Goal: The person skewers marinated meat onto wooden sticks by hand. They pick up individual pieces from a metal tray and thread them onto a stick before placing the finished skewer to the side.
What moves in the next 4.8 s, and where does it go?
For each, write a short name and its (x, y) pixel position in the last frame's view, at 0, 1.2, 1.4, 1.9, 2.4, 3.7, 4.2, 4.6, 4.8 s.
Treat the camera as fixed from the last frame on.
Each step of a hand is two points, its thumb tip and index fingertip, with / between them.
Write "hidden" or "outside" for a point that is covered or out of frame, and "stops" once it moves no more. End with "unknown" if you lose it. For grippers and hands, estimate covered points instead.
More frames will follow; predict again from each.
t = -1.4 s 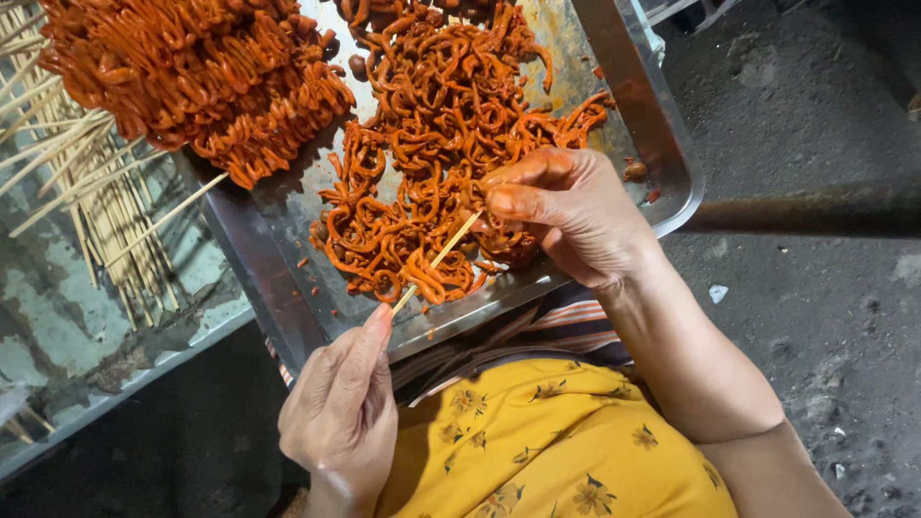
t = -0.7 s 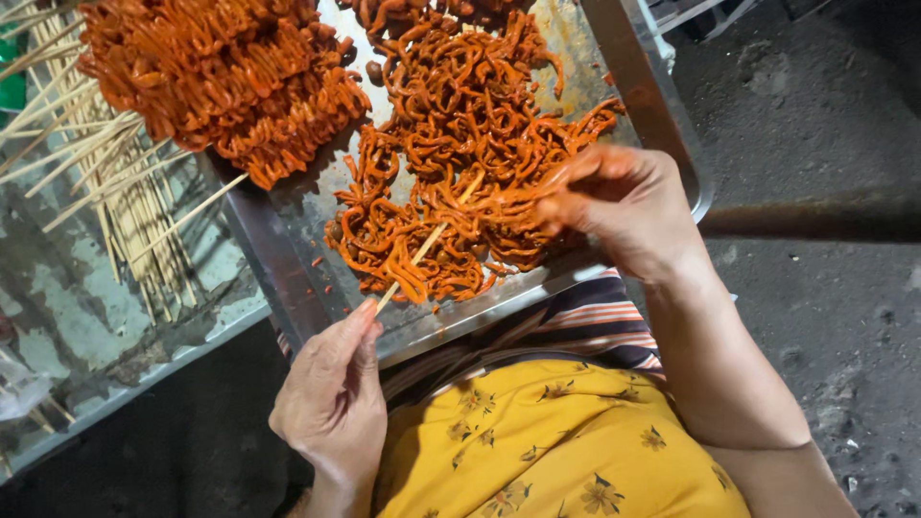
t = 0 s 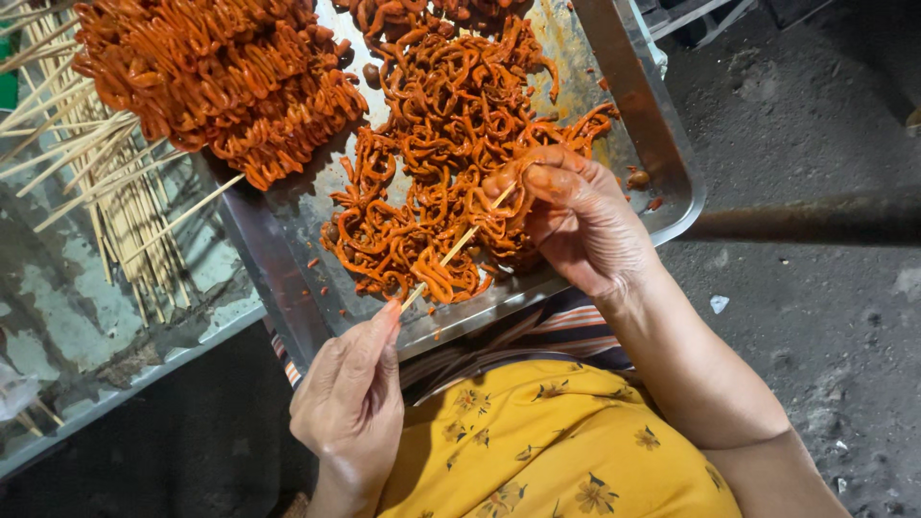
orange marinated meat strand: (504, 209) (497, 201) (499, 196) (496, 205) (494, 214) (506, 202) (494, 207) (495, 218) (494, 225)
left hand: (386, 328)/(383, 305) (380, 322)/(375, 300) (380, 324)/(376, 303) (378, 331)/(376, 308) (377, 328)/(378, 306) (378, 327)/(368, 310) (380, 332)/(376, 307) (376, 334)/(376, 309) (369, 338)/(374, 309)
right hand: (541, 173)/(531, 164) (535, 178)/(520, 167) (532, 189)/(524, 166) (534, 188)/(534, 167) (531, 202)/(527, 178) (577, 179)/(572, 160) (539, 179)/(532, 161) (536, 197)/(530, 174) (528, 204)/(527, 181)

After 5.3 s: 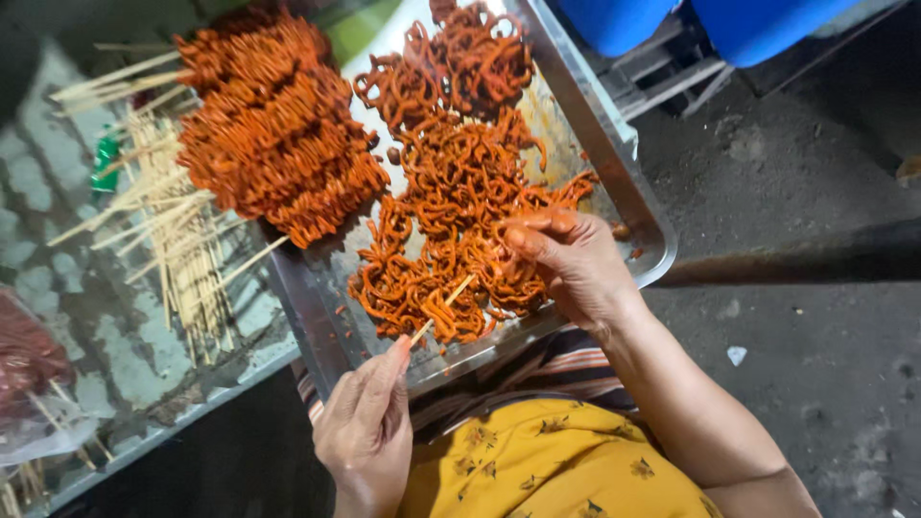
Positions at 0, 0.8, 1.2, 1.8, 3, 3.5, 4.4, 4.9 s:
wooden skewer with meat: (453, 296) (460, 304) (464, 295) (450, 299) (444, 299) (425, 297) (441, 301) (446, 302)
orange marinated meat strand: (495, 259) (500, 270) (495, 261) (483, 254) (479, 257) (458, 264) (473, 256) (479, 259)
right hand: (522, 235)/(512, 223) (519, 255)/(513, 246) (522, 254)/(511, 228) (514, 223)/(501, 210) (505, 241)/(502, 217) (534, 239)/(489, 215) (518, 239)/(510, 224) (522, 238)/(512, 224)

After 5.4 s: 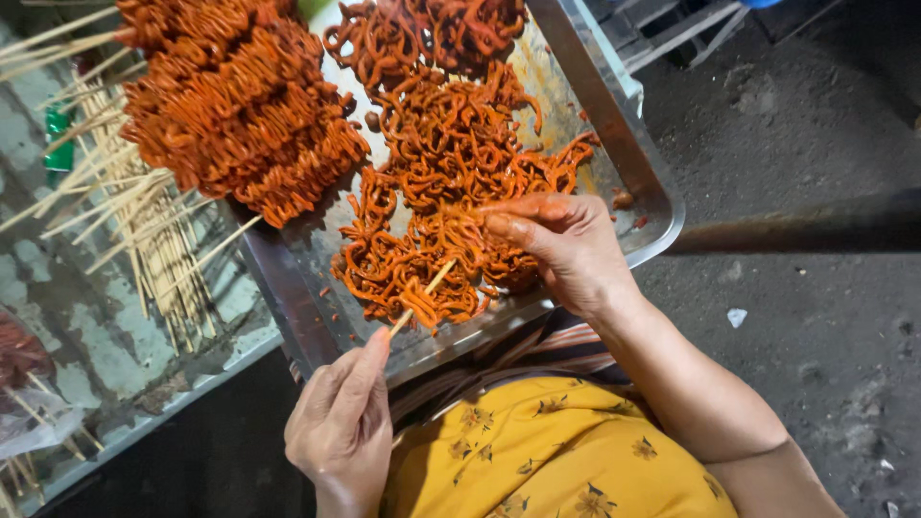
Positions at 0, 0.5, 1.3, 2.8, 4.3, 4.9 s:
wooden skewer with meat: (432, 285) (430, 282) (434, 287) (426, 280) (444, 253) (443, 229)
orange marinated meat strand: (463, 239) (467, 239) (475, 244) (457, 235) (443, 246) (428, 264)
left hand: (374, 357)/(374, 335) (374, 349)/(372, 327) (376, 354)/(375, 332) (382, 348)/(372, 330) (412, 348)/(404, 317) (413, 324)/(404, 310)
right hand: (507, 226)/(496, 209) (513, 216)/(497, 204) (499, 212)/(472, 210) (492, 209)/(471, 197) (464, 224)/(443, 211) (440, 257)/(422, 249)

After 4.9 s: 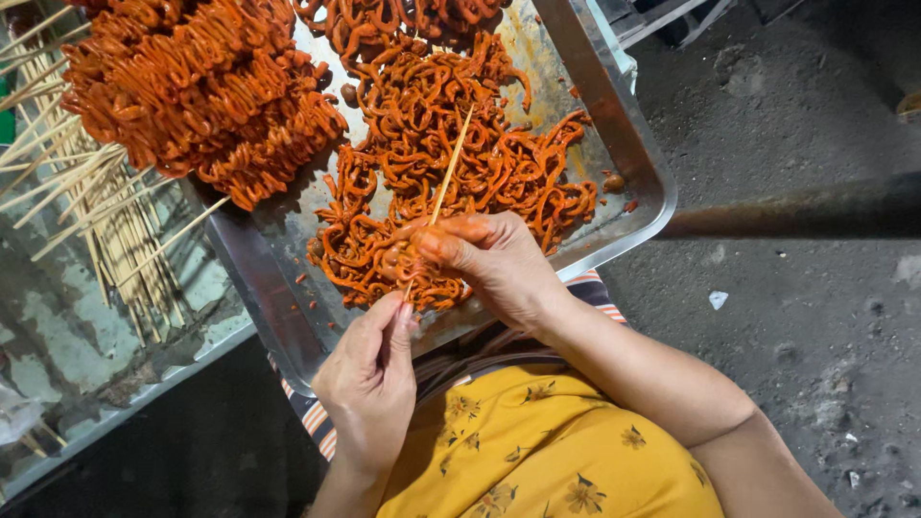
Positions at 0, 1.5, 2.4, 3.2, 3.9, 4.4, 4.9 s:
wooden skewer with meat: (436, 213) (341, 203) stops
orange marinated meat strand: (420, 250) (344, 239) stops
left hand: (404, 312)/(395, 297) (344, 309)/(335, 293) stops
right hand: (432, 243)/(413, 235) (583, 190)/(571, 164) (522, 185)/(512, 157) (537, 187)/(517, 166) (591, 142)/(588, 121) (560, 198)/(561, 169) (586, 186)/(578, 167)

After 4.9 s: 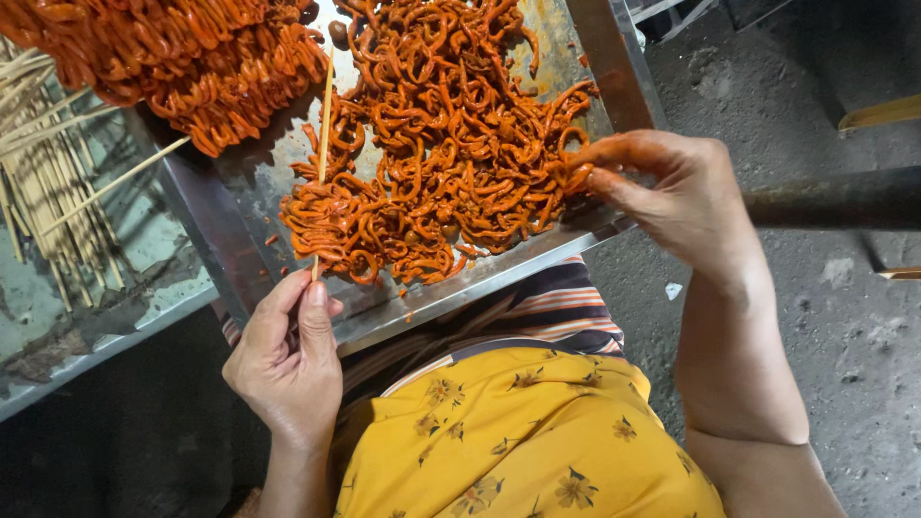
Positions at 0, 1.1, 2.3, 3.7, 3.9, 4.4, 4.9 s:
wooden skewer with meat: (322, 167) (340, 167) (340, 170) (393, 202) (425, 216) (435, 238) (433, 246)
orange marinated meat strand: (319, 209) (334, 209) (335, 210) (375, 241) (405, 254) (404, 270) (400, 280)
orange marinated meat strand: hidden hidden (524, 143) (508, 143) (495, 145) (495, 157) (502, 164)
left hand: (317, 289)/(306, 270) (328, 286)/(320, 272) (328, 287)/(317, 271) (348, 311)/(341, 291) (363, 328)/(352, 303) (368, 335)/(357, 317) (365, 339)/(353, 323)
right hand: (590, 174)/(583, 153) (475, 144)/(444, 84) (572, 133)/(556, 117) (553, 116)/(536, 96) (520, 126)/(504, 111) (518, 125)/(501, 112) (499, 105)/(481, 93)

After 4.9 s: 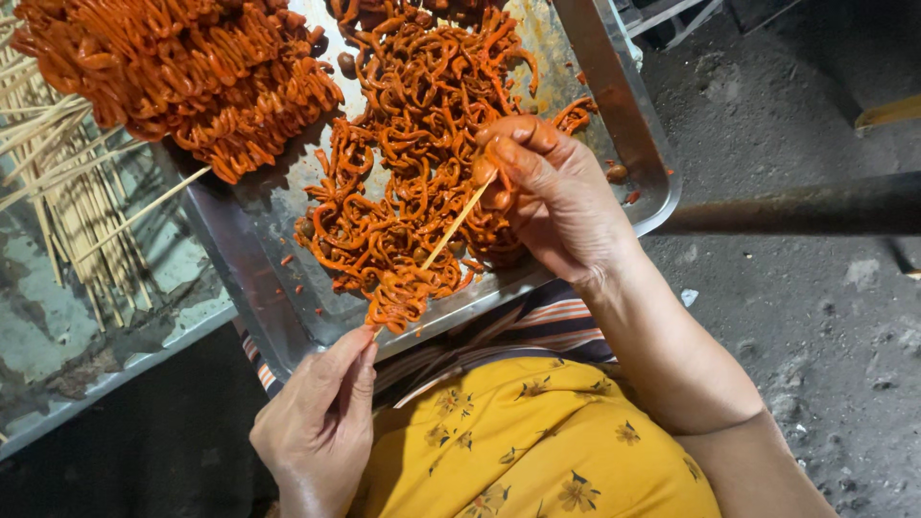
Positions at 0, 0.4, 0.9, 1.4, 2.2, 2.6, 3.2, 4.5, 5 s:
orange marinated meat strand: (495, 176) (491, 178) (489, 176) (486, 182) (485, 187) (470, 194) (469, 174) (465, 181) (466, 181)
left hand: (371, 346)/(358, 331) (367, 350)/(356, 334) (365, 353)/(355, 335) (366, 350)/(354, 329) (358, 361)/(356, 334) (368, 354)/(363, 334) (370, 354)/(360, 335) (361, 352)/(354, 333) (354, 345)/(345, 326)
right hand: (489, 120)/(473, 110) (500, 145)/(486, 133) (514, 159)/(496, 139) (515, 165)/(517, 149) (505, 186)/(497, 166) (501, 189)/(497, 163) (509, 152)/(484, 143) (506, 184)/(502, 162) (508, 179)/(498, 155)

